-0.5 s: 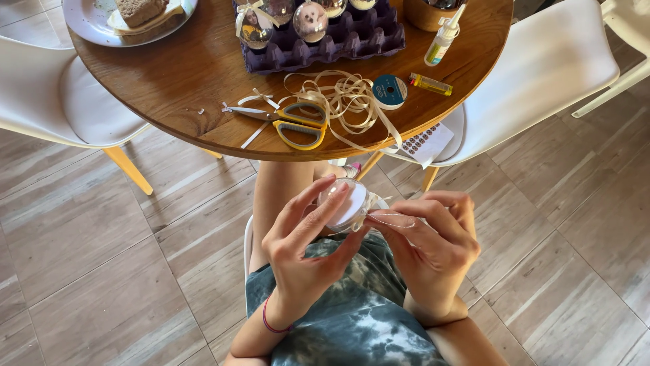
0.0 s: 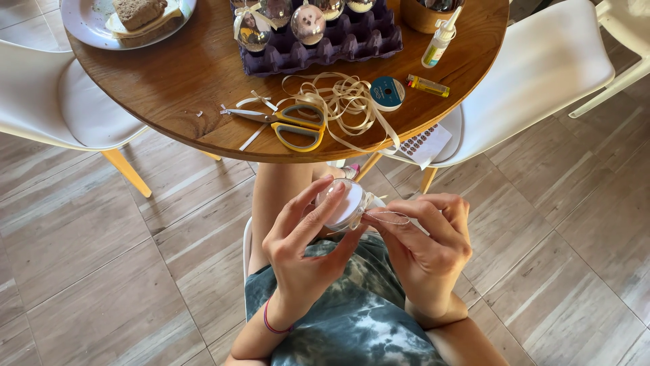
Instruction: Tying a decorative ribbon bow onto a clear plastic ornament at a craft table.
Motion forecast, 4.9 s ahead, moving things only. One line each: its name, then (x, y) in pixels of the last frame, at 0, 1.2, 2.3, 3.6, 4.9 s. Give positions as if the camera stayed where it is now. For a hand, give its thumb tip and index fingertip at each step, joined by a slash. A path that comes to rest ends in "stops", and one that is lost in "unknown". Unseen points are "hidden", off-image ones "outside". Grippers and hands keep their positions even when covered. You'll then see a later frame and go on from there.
left hand: (362, 217)/(340, 190) (370, 227)/(348, 193) (370, 224)/(349, 191) (369, 229)/(349, 192) (363, 225)/(346, 188)
right hand: (374, 210)/(370, 209) (379, 217)/(377, 218) (380, 219)/(375, 217) (376, 227)/(371, 224) (373, 223)/(368, 220)

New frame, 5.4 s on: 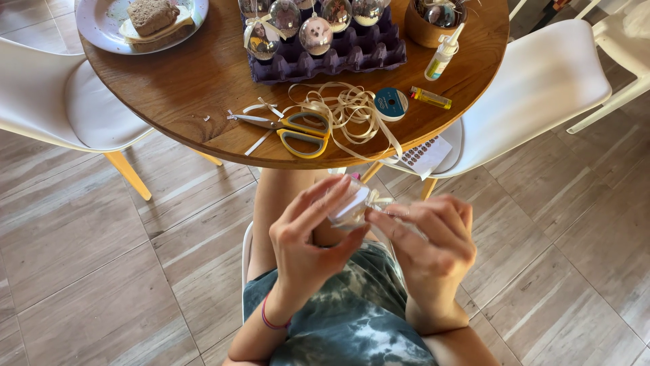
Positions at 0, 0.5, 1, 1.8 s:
clear plastic ball ornament with cream ribbon bow: (346, 202) (332, 117) (316, 46) (310, 22)
left hand: (363, 218)/(349, 180) (348, 137)/(327, 94) (331, 64)/(310, 26) (322, 31)/outside
right hand: (370, 216)/(368, 211) (352, 126)/(353, 123) (368, 53)/(384, 45) (334, 30)/(336, 27)

